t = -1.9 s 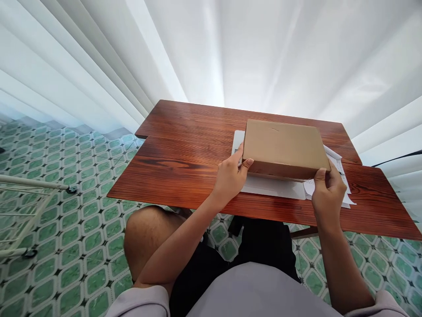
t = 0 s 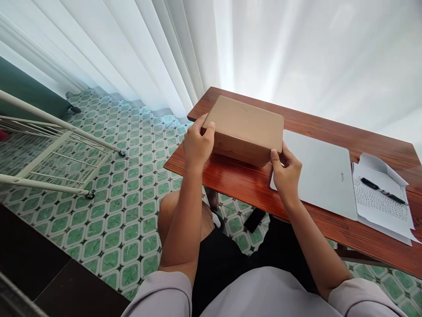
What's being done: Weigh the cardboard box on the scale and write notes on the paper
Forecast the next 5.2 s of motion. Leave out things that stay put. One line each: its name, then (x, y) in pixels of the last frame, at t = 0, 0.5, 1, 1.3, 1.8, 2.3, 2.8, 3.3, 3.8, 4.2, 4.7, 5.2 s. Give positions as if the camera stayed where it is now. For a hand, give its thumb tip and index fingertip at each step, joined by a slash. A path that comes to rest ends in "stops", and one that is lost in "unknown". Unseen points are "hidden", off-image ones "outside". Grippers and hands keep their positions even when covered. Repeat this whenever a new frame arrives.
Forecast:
black pen: (382, 191) (382, 191) (382, 191) (382, 191) (382, 191) (382, 191) (382, 191) (382, 191) (370, 187) (403, 186) outside outside
left hand: (211, 124)/(212, 115) (210, 128)/(212, 119) (213, 127)/(211, 125) (213, 129)/(211, 126) (222, 130)/(222, 109) (294, 182)/(307, 176) (320, 220)/(320, 220) (352, 246)/(354, 244) (389, 249)/(397, 243) (383, 245)/(390, 242) (380, 244)/(383, 241) (380, 244)/(382, 240)
right hand: (272, 150)/(278, 135) (269, 153)/(275, 139) (265, 156)/(273, 141) (264, 155)/(272, 141) (268, 157)/(275, 143) (303, 182)/(307, 205) (349, 215)/(356, 241) (413, 204)/(407, 203) (388, 196)/(386, 191) (410, 195)/(409, 195) (393, 204)/(387, 207) (387, 202)/(389, 213)

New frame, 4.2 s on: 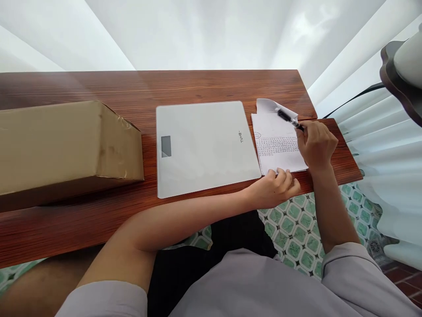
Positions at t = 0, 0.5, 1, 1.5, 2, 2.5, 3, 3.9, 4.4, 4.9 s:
black pen: (292, 122) (309, 153) (309, 151) (306, 151) (306, 152) (309, 151) (307, 150) (292, 139) (283, 131) (281, 134)
left hand: (285, 188)/(292, 180) (284, 188)/(289, 181) (284, 188)/(288, 180) (284, 188)/(287, 181) (284, 188)/(288, 181) (284, 188)/(287, 182) (284, 187)/(286, 183) (284, 187)/(285, 182) (284, 187)/(288, 181) (283, 196)/(288, 192)
right hand: (296, 129)/(299, 127) (285, 146)/(284, 150) (282, 145)/(287, 154) (281, 145)/(286, 154) (281, 145)/(287, 154) (282, 145)/(288, 154) (282, 146)/(288, 155) (297, 136)/(301, 128) (297, 136)/(298, 129) (304, 134)/(295, 137)

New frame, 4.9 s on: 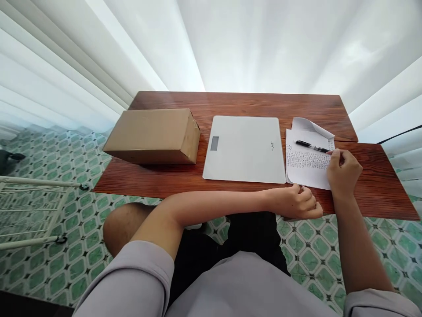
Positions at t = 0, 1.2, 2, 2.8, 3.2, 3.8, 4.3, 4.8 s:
brown cardboard box: (153, 137) (153, 137) (153, 137) (154, 139) (153, 139) (151, 133) (169, 122) (218, 118)
left hand: (305, 206)/(312, 205) (128, 140)/(136, 126) (104, 138)/(103, 128) (116, 142)/(116, 136) (113, 141)/(118, 138) (104, 136)/(108, 128) (118, 132)/(119, 113) (170, 136)/(171, 112)
right hand: (337, 153)/(327, 154) (306, 151)/(307, 159) (174, 159)/(189, 128) (183, 156)/(182, 132) (183, 156)/(182, 132) (187, 152)/(191, 126) (217, 146)/(218, 118) (262, 145)/(265, 127)

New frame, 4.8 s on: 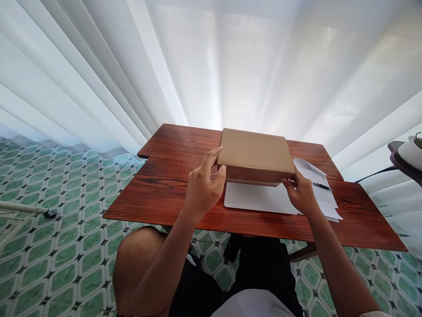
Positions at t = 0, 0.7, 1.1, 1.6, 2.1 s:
brown cardboard box: (256, 157) (277, 166) stops
left hand: (224, 167)/(223, 150) (245, 175)/(250, 161) (245, 175)/(250, 162) (246, 175)/(251, 164) (233, 172)/(238, 159)
right hand: (282, 178)/(281, 165) (301, 185)/(299, 171) (301, 187)/(301, 172) (301, 188)/(303, 172) (331, 183)/(326, 173)

